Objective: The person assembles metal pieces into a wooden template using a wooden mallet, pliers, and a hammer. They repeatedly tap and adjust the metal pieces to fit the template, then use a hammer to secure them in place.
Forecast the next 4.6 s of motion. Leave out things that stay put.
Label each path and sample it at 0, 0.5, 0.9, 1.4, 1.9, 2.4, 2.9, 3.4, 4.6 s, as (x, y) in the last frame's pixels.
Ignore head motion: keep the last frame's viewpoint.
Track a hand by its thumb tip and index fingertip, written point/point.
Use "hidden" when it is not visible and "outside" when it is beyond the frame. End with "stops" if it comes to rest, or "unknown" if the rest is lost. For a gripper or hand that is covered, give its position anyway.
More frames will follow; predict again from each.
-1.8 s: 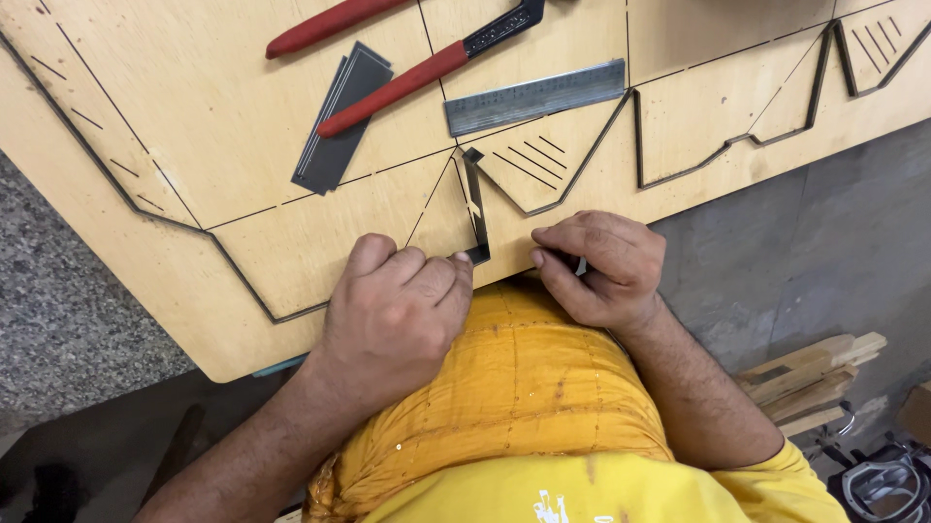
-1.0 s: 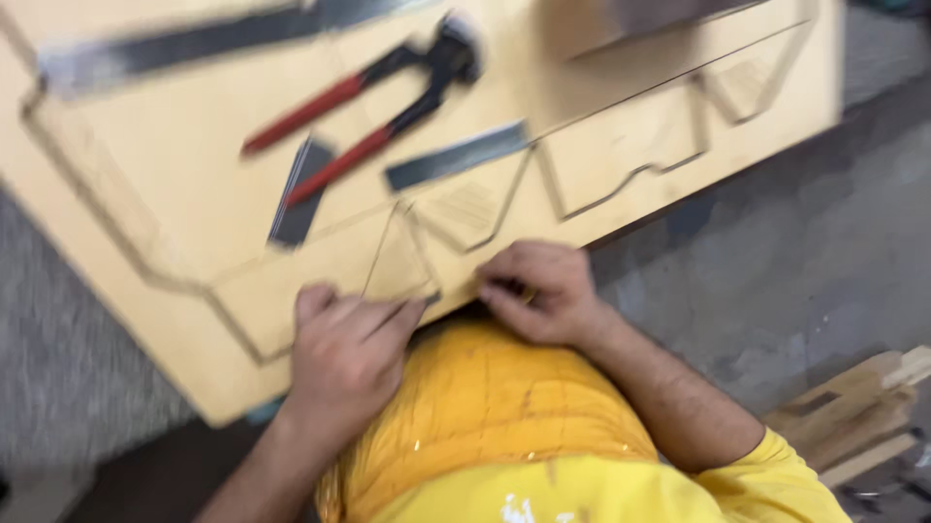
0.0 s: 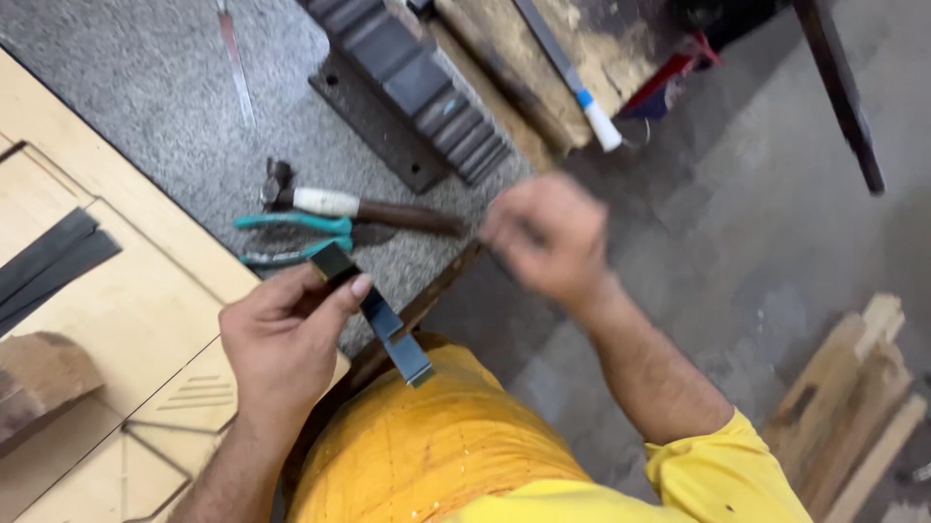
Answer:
bent steel rule strip: (374, 312) (491, 158) (497, 142) (495, 140) (496, 151) (494, 150) (471, 103) (489, 140) outside
large cross-peen hammer with wooden handle: (468, 70) (485, 28) (625, 60) (573, 146) (574, 152) (618, 169) (565, 160) (578, 150) hidden
left hand: (359, 283)/(349, 266) (475, 122)/(459, 120) (476, 109)/(459, 115) (475, 106)/(458, 116) (475, 112)/(459, 120) (474, 111)/(457, 122) (473, 114)/(457, 125) (471, 110)/(454, 125) outside
right hand: (495, 217)/(499, 208) (519, 94)/(544, 76) (649, 209)/(641, 151) (640, 281)/(643, 210) (645, 288)/(650, 216) (638, 295)/(630, 242) (628, 283)/(628, 227) (637, 278)/(645, 211) (366, 278)/(359, 258)

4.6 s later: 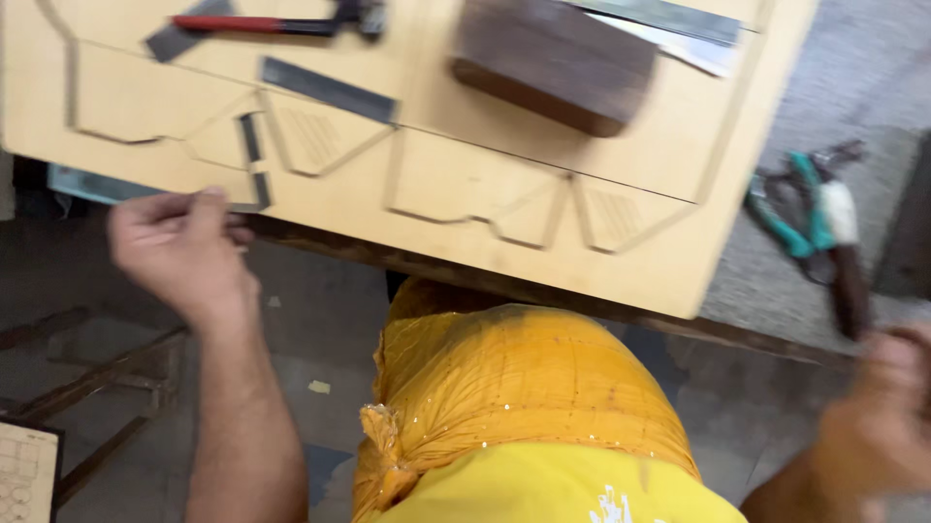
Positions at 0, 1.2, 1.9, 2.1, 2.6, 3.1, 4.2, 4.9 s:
bent steel rule strip: (250, 174) (209, 140) (218, 128) (232, 130) (231, 128) (234, 128) (583, 214) outside
left hand: (211, 183)/(178, 194) (173, 176)/(178, 174) (166, 174)/(177, 175) (173, 181)/(181, 181) (172, 189)/(196, 166) (173, 194)/(201, 165) (596, 204)/(591, 191) outside
right hand: (860, 280)/(897, 269) (364, 232)/(358, 219) (213, 159)/(229, 111) (223, 159)/(240, 124) (214, 153)/(230, 109) (215, 154)/(238, 131) (696, 302)/(716, 288) (884, 304)/(906, 308)

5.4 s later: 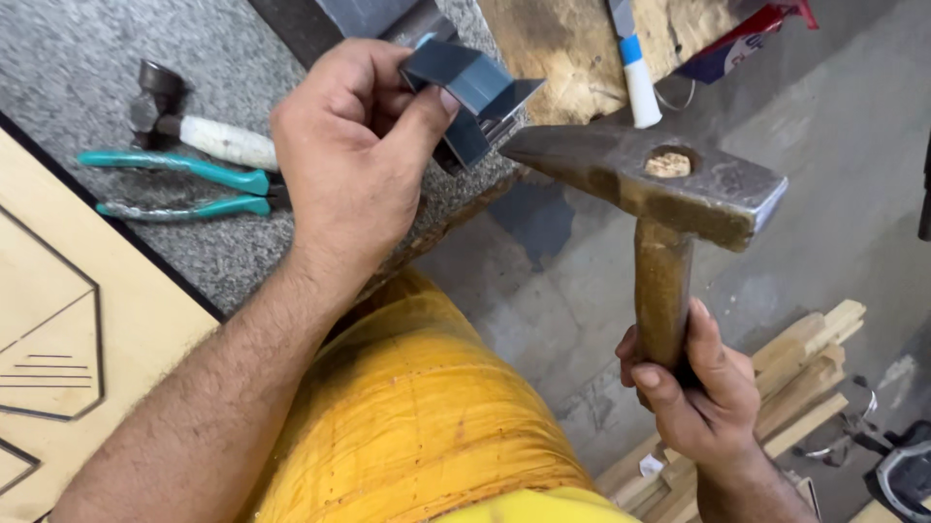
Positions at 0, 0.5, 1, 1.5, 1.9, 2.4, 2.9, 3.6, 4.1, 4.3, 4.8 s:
bent steel rule strip: (473, 94) (487, 104) (494, 107) (496, 112) (503, 109) (519, 108) (518, 106) (507, 122) (504, 115) (497, 122) (512, 111)
large cross-peen hammer with wooden handle: (665, 232) (626, 245) (623, 246) (672, 260) (646, 273) (754, 336) (614, 262) (754, 309) (623, 244) (666, 280) (663, 278)
left hand: (440, 98)/(422, 88) (451, 93)/(432, 83) (451, 97)/(433, 96) (458, 98)/(440, 92) (465, 89)/(444, 94) (462, 93)/(443, 83) (464, 91)/(443, 92) (458, 97)/(440, 97) stops
right hand: (641, 368)/(695, 299) (641, 373)/(687, 313) (650, 383)/(694, 318) (648, 380)/(681, 331) (650, 401)/(679, 346) (658, 407)/(675, 378) (642, 381)/(676, 334) (653, 379)/(684, 323) (649, 367)/(676, 321) stops

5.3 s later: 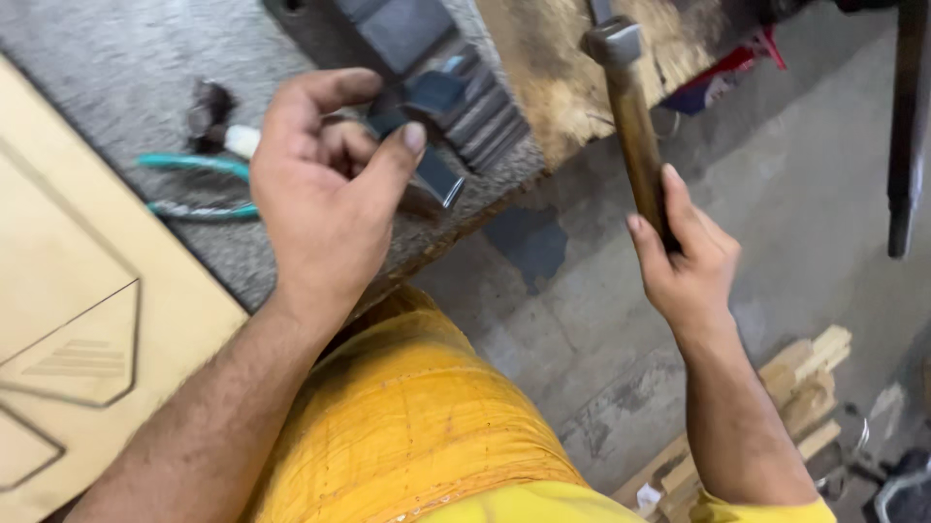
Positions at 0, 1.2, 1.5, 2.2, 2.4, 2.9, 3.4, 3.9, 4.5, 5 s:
bent steel rule strip: (422, 153) outside outside outside outside outside outside outside outside outside
left hand: (406, 131)/(372, 94) outside outside outside outside outside outside outside outside outside
right hand: (636, 217)/(672, 165) outside outside outside outside outside outside outside outside outside

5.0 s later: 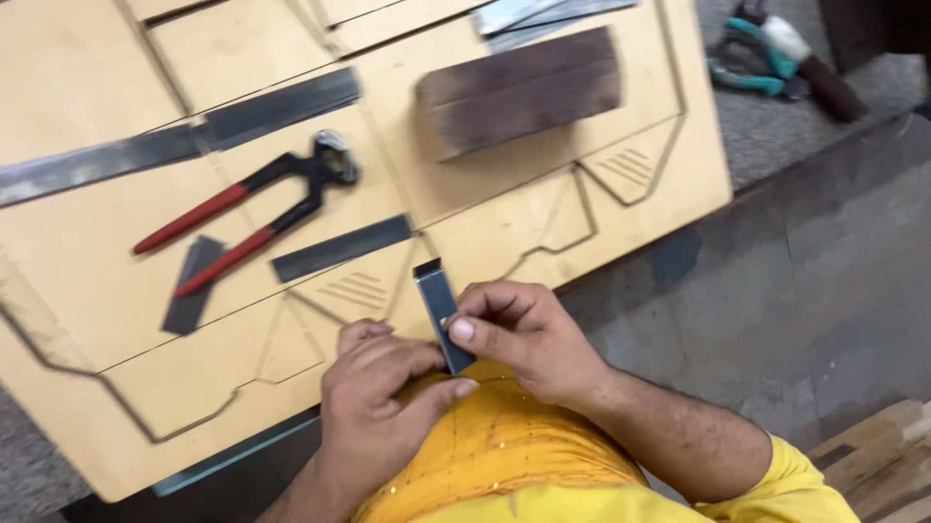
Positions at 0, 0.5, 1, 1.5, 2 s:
bent steel rule strip: (442, 317) (808, 233) (926, 133) (926, 123) outside
large cross-peen hammer with wooden handle: hidden outside (899, 32) outside outside
left hand: (459, 381)/(442, 362) (805, 232)/(784, 240) outside/(916, 139) (926, 120)/(913, 134) (929, 119)/(915, 133)
right hand: (457, 328)/(451, 334) (865, 260)/(848, 249) (872, 136)/(911, 102) outside outside

